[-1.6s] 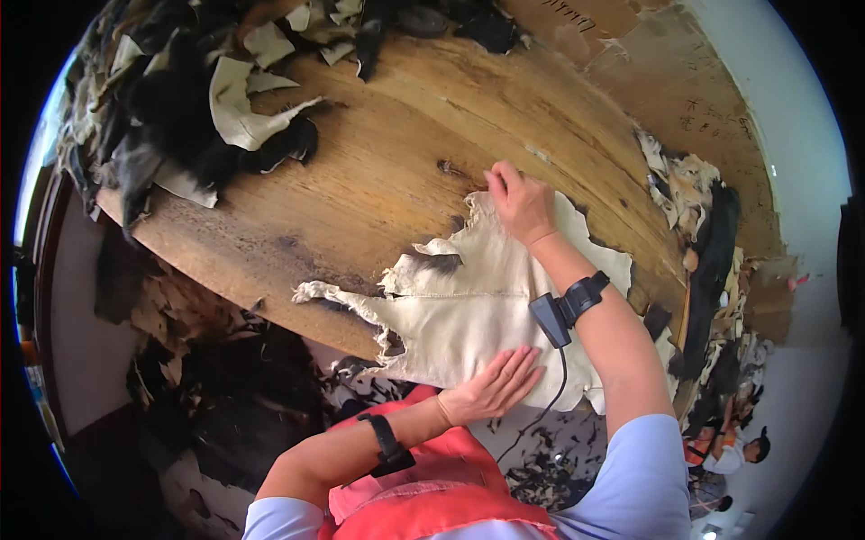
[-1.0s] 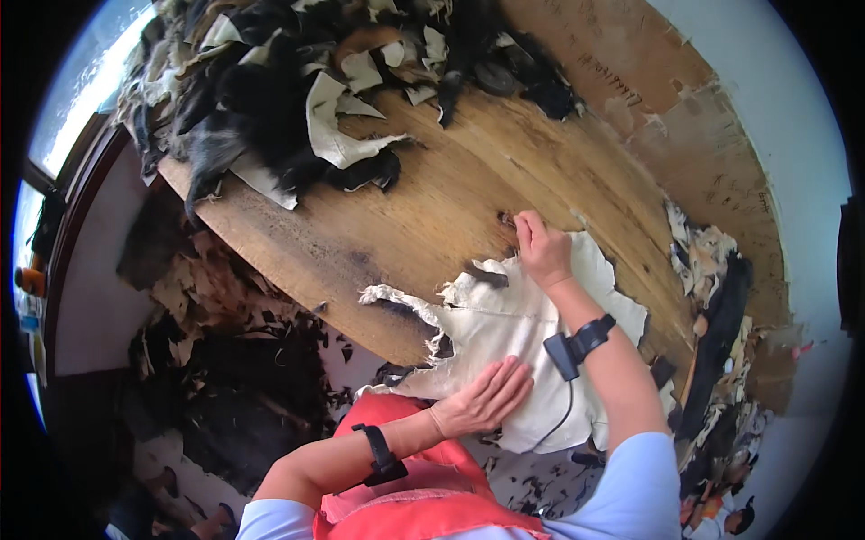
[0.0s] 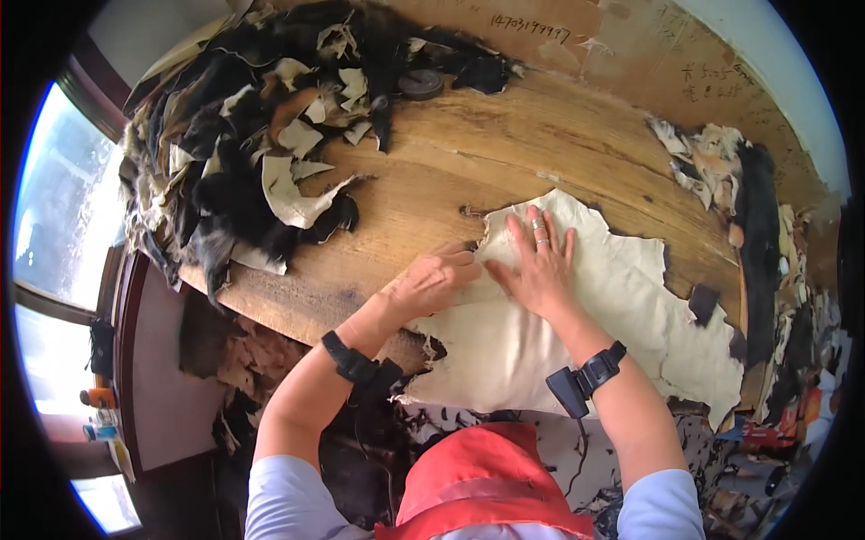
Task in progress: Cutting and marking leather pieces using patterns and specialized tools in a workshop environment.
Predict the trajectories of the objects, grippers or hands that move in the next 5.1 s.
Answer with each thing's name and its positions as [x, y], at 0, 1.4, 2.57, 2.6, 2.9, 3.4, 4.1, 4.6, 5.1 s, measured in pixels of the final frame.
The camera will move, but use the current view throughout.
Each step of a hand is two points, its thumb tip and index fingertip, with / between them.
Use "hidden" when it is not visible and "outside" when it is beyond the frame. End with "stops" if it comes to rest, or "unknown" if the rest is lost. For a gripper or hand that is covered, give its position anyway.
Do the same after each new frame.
large cream-colored hide: [561, 321] [479, 310] [501, 299] [493, 301] [511, 299] [521, 302] [565, 308] [602, 315] [602, 312]
left hand: [456, 285]/[466, 280] [465, 403]/[481, 350] [539, 404]/[569, 376] [529, 404]/[560, 375] [577, 406]/[591, 364] [591, 410]/[613, 389] [604, 408]/[614, 398] [600, 405]/[604, 392] [619, 392]/[638, 340]
right hand: [494, 264]/[515, 215] [407, 227]/[407, 213] [534, 258]/[539, 222] [528, 301]/[529, 254] [649, 299]/[657, 268] [595, 249]/[601, 246] [609, 330]/[622, 289] [591, 320]/[606, 279] [702, 288]/[714, 273]

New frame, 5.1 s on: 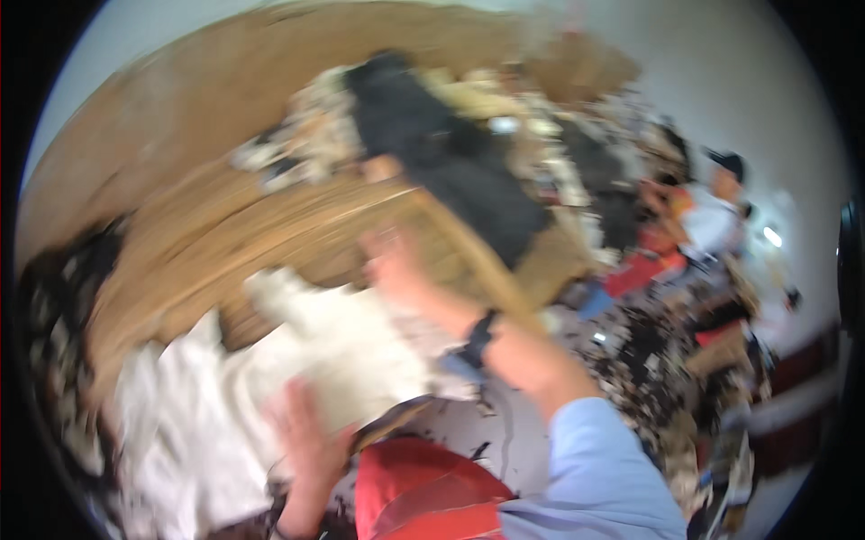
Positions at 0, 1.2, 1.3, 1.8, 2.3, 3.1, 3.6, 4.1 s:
large cream-colored hide: [250, 398] [260, 408] [261, 406] [275, 400] [275, 402] [240, 417] [232, 421] [209, 415]
left hand: [351, 432]/[308, 388] [420, 417]/[414, 387] [420, 415]/[413, 385] [431, 402]/[429, 371] [436, 366]/[428, 353] [355, 475]/[350, 471] [233, 516]/[199, 485] [185, 467]/[155, 435]
right hand: [369, 262]/[369, 237] [327, 277]/[333, 275] [327, 269]/[333, 267] [350, 241]/[360, 240] [371, 325]/[345, 292] [304, 415]/[268, 380] [383, 359]/[362, 327] [267, 389]/[242, 358]

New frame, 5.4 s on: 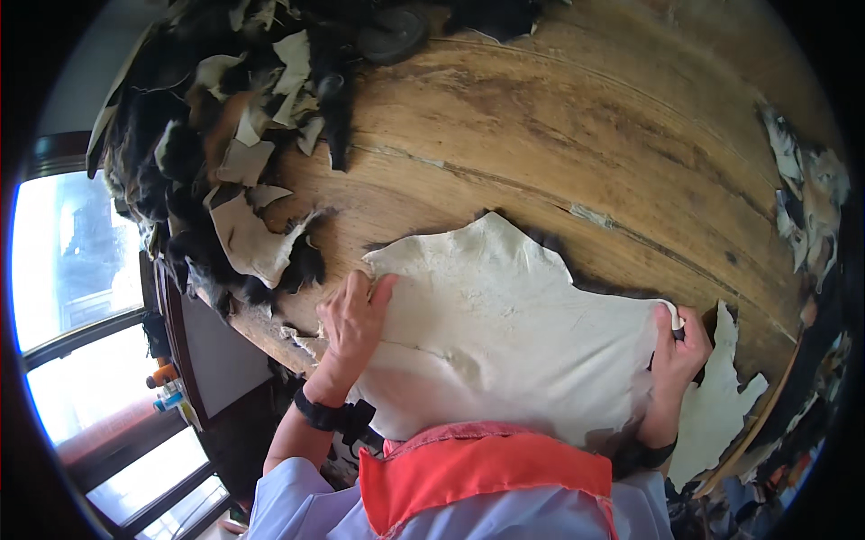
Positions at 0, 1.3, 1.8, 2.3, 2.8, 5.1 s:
large cream-colored hide: [520, 337] [575, 328] [598, 240] [587, 240] [602, 254] [620, 271]
left hand: [394, 281]/[368, 294] [471, 350]/[476, 294] [513, 285]/[519, 220] [448, 365]/[451, 323] [414, 372]/[416, 362] unknown
right hand: [661, 306]/[672, 312] [660, 417]/[695, 398] [711, 344]/[741, 324] [712, 349]/[739, 329] [454, 312]/[463, 263] [406, 349]/[424, 320]

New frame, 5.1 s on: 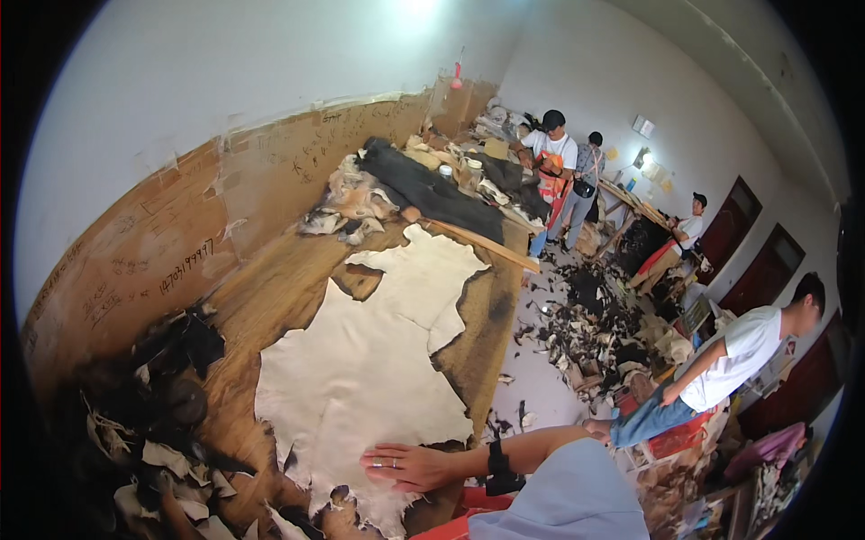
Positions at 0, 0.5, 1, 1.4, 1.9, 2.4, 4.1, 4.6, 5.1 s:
white paper pattern with printed brown back: hidden hidden [125, 361] [410, 303] [420, 321] [475, 242] [345, 420] stops
right hand: [395, 489]/[370, 470] [391, 495]/[368, 473] [432, 385]/[398, 358] [432, 312]/[426, 318] [492, 315]/[478, 304] [504, 219]/[509, 216] [395, 363]/[385, 358] [393, 359]/[384, 354] [386, 370]/[380, 363]

